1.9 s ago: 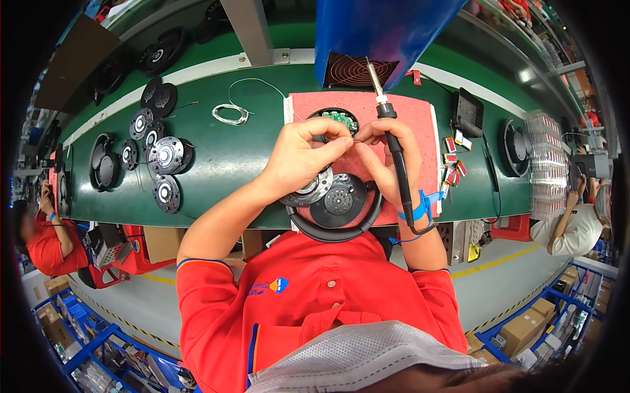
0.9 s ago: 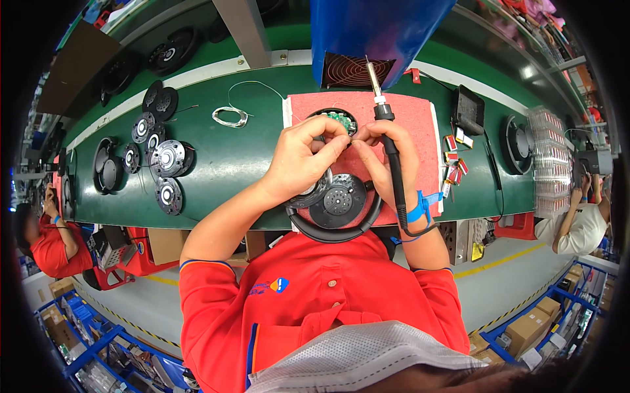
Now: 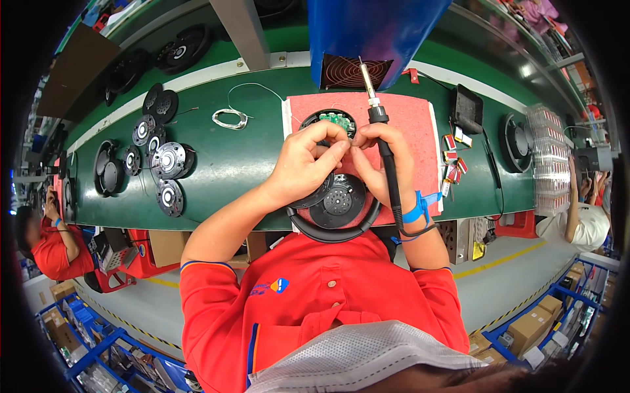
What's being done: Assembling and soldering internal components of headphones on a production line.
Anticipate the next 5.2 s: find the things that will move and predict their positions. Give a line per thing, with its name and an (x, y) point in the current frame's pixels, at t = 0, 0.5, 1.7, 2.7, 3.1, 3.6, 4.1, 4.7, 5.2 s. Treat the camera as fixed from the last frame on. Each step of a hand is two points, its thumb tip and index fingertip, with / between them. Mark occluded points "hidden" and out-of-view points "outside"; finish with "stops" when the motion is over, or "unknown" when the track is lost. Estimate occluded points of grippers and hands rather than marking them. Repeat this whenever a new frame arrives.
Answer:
soldering iron with black handle: (384, 142) (488, 164) (404, 156) (402, 156) (401, 156) (401, 156) (400, 156) (388, 161) (432, 151)
black tweezers: (494, 167) hidden (372, 155) (370, 156) (369, 156) (369, 157) (369, 157) (353, 162) (414, 142)
left hand: (345, 146)/(346, 143) (327, 138)/(329, 136) (342, 141)/(345, 143) stops
right hand: (354, 149)/(364, 130) (490, 153)/(498, 144) (379, 161)/(387, 148) unknown

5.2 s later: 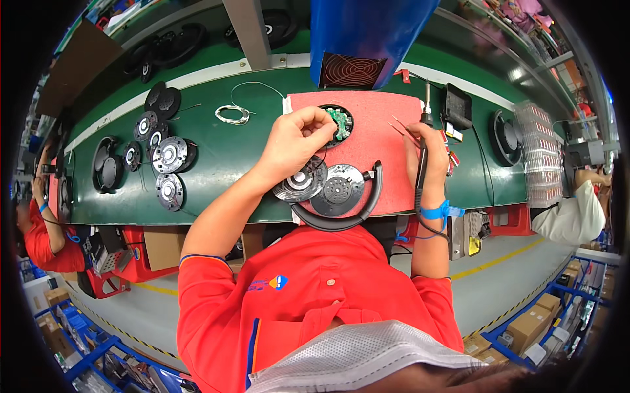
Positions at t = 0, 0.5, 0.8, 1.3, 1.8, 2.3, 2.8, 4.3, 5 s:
soldering iron with black handle: (424, 142) (383, 135) (381, 138) (385, 135) (387, 139) (405, 134) (394, 151) stops
black tweezers: (407, 134) (386, 122) stops
left hand: (333, 126)/(332, 128) (343, 143)/(340, 141) (345, 144)/(342, 143) (344, 143)/(342, 143) (338, 123)/(334, 123) (328, 122)/(324, 120) stops
right hand: (408, 138)/(411, 127) (353, 147)/(365, 126) (352, 147)/(363, 129) (352, 146)/(366, 126) (363, 141)/(371, 126) (391, 139)/(391, 120) (384, 137)/(378, 138) (380, 135)/(374, 138) (376, 135)/(376, 137)

